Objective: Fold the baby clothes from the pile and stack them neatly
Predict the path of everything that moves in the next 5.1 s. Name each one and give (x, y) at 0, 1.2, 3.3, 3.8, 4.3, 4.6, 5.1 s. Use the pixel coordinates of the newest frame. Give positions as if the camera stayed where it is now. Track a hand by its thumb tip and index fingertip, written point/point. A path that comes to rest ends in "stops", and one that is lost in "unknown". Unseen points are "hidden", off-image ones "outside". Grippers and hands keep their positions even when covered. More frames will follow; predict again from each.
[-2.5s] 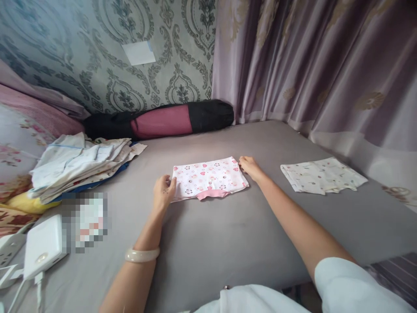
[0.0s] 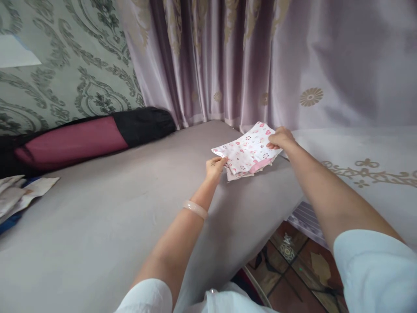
folded pink-patterned baby garment: (249, 151) (245, 159) hidden hidden (241, 169) stops
white baby top with blue trim: outside outside outside outside outside (22, 181) (122, 166)
left hand: (229, 157)/(226, 162) (234, 177)/(234, 174) unknown
right hand: (269, 142)/(267, 143) (253, 153)/(257, 148) unknown

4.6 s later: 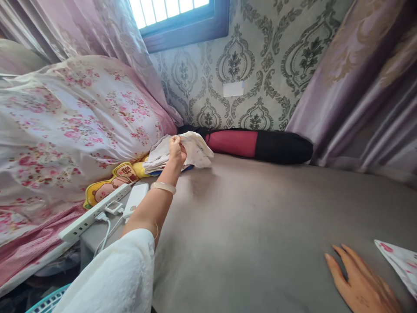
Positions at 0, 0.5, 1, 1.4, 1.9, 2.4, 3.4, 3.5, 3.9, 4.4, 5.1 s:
white baby top with blue trim: (194, 150) (234, 169) (272, 189) (278, 208) (284, 209) (291, 212) (267, 200) (265, 203) (270, 183) (273, 173) (270, 185)
left hand: (180, 133)/(178, 137) (221, 141)/(219, 144) (271, 157)/(265, 160) (271, 170)/(264, 171) (279, 207)/(265, 206) (283, 206)/(274, 206) (248, 160)/(240, 156) (247, 156)/(240, 153) (257, 154)/(249, 152) (254, 147)/(245, 145) (241, 153)/(241, 155)
right hand: (330, 261)/(332, 249) (328, 241)/(322, 237) (310, 185)/(307, 175) (304, 181)/(297, 179) (302, 178)/(297, 179) (324, 193)/(319, 191) (388, 182)/(362, 179) (365, 177)/(347, 176) (337, 167)/(335, 168) (342, 168)/(337, 168) (330, 163)/(323, 166)

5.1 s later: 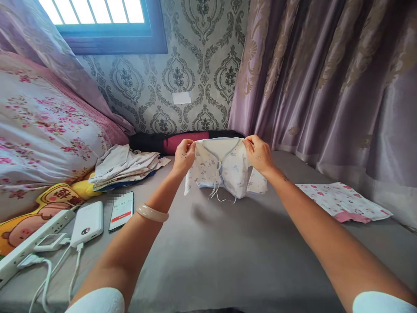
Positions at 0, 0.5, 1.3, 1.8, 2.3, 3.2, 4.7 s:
white baby top with blue trim: (220, 166) (217, 209) (218, 205) (218, 200) (218, 199) (218, 197) (218, 195)
left hand: (194, 144)/(195, 146) (185, 149)/(184, 152) (201, 176)/(201, 178) (200, 174)/(196, 178) unknown
right hand: (244, 140)/(243, 143) (243, 149)/(245, 156) (230, 178)/(231, 180) (233, 176)/(233, 176) (261, 182)/(260, 183) (265, 179)/(271, 175) (236, 211)/(236, 211)

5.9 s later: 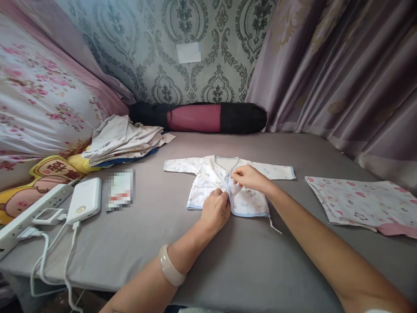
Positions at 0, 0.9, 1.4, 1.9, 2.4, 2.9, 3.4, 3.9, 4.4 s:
left hand: (224, 202)/(227, 204) (225, 202)/(225, 207) (229, 196)/(227, 201) (221, 197)/(220, 202) (221, 198)/(220, 201) (231, 202)/(230, 188) (232, 195)/(229, 189) (232, 198)/(228, 185) (227, 195)/(216, 180)
right hand: (232, 177)/(232, 183) (227, 166)/(227, 170) (233, 171)/(231, 171) (233, 169)/(229, 168) (236, 200)/(239, 186) (230, 178)/(232, 168) unknown

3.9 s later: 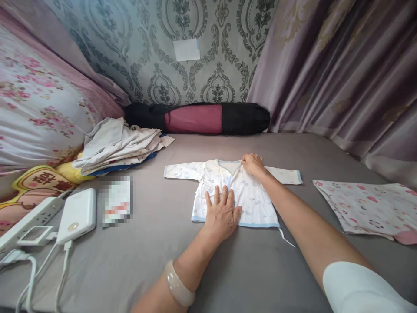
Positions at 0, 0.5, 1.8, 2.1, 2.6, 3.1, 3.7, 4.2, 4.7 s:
left hand: (240, 207)/(234, 192) (234, 204)/(220, 187) (238, 208)/(230, 191) (237, 210)/(230, 195) (230, 177)/(229, 172) (245, 187)/(244, 177) (255, 187)/(247, 185) (259, 180)/(254, 171) (262, 181)/(255, 169)
right hand: (241, 160)/(241, 160) (217, 162)/(214, 161) (239, 192)/(241, 180) (243, 214)/(239, 197) (251, 245)/(238, 222) (255, 263)/(241, 234) (285, 183)/(277, 185) (293, 172)/(295, 171) (294, 165)/(294, 167)

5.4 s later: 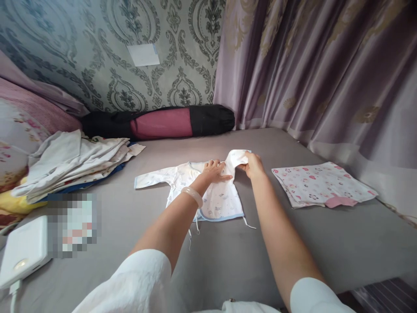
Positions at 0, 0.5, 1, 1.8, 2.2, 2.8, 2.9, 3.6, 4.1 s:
left hand: (232, 177)/(225, 165) (213, 175)/(212, 164) (197, 178)/(197, 166) (203, 179)/(201, 175) (204, 182)/(200, 175) (203, 180)/(202, 172) (203, 181)/(202, 173) (203, 181)/(202, 174) (186, 186)/(188, 178)
right hand: (244, 153)/(240, 152) (227, 161)/(225, 159) (209, 162)/(204, 168) (205, 173)/(210, 165) (216, 172)/(219, 163) (218, 173)/(221, 163) (218, 173)/(221, 163) (215, 187)/(218, 175) (194, 179)/(196, 169)

